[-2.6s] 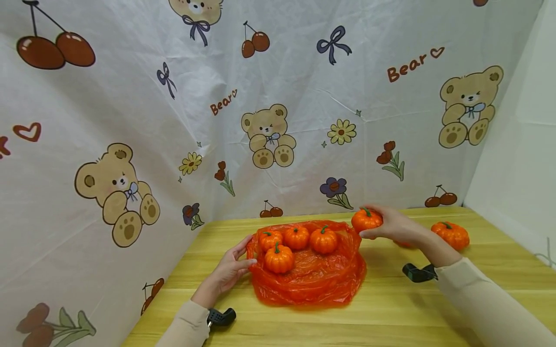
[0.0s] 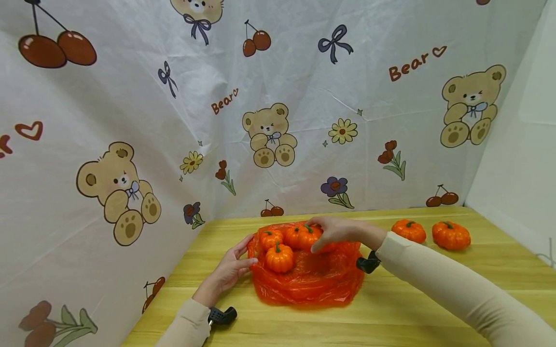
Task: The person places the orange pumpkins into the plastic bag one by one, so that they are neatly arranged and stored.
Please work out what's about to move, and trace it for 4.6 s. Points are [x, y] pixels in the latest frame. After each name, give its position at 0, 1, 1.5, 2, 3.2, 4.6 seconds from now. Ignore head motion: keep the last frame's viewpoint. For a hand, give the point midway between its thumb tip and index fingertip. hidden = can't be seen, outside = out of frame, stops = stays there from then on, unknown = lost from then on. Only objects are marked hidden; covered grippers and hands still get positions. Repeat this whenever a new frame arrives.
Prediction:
small orange pumpkin: [309, 237] [302, 247] [302, 250] [305, 254] stops
right hand: [311, 241] [304, 250] [306, 252] [309, 249] [337, 233] [396, 217]

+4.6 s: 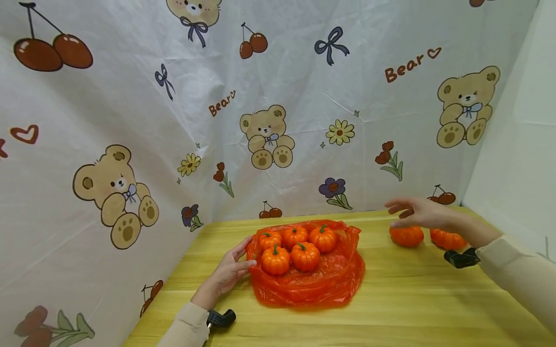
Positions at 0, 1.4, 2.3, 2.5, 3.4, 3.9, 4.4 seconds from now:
small orange pumpkin: [447, 238] [447, 238] [447, 238] [449, 236] [450, 235] [449, 232] [447, 225]
right hand: [394, 217] [430, 212] [442, 224] [445, 226] [449, 231] [449, 227] [447, 220]

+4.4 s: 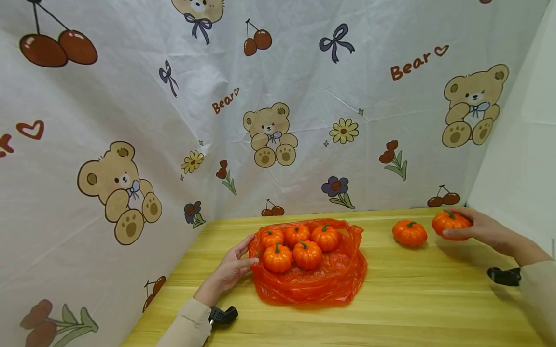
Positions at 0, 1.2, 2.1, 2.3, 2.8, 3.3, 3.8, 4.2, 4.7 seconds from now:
small orange pumpkin: [452, 226] [422, 215] [392, 222] [388, 222] [374, 229] [360, 233] [348, 237] [340, 236] [332, 240]
right hand: [451, 221] [422, 213] [391, 220] [385, 221] [372, 229] [359, 233] [347, 239] [339, 236] [332, 238]

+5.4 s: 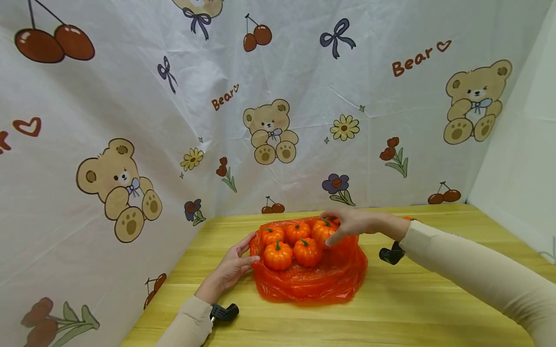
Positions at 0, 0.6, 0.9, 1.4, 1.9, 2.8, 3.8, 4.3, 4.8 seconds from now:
small orange pumpkin: [328, 234] [335, 241] [338, 246] [337, 250] stops
right hand: [326, 235] [335, 241] [338, 248] [338, 250] [340, 243] [355, 220] [389, 203] [397, 210] [402, 219]

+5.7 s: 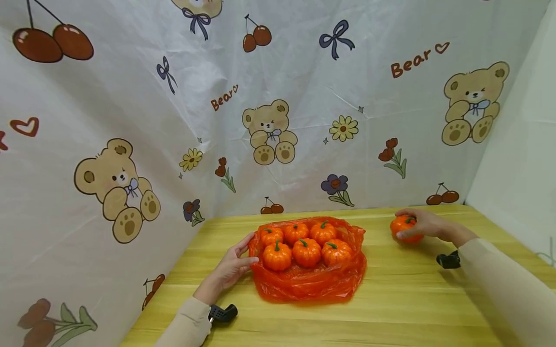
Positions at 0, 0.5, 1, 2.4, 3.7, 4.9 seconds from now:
small orange pumpkin: [407, 229] [396, 219] [379, 214] [341, 230] [307, 252] [304, 273]
right hand: [402, 226] [391, 218] [375, 213] [337, 230] [306, 248] [307, 272]

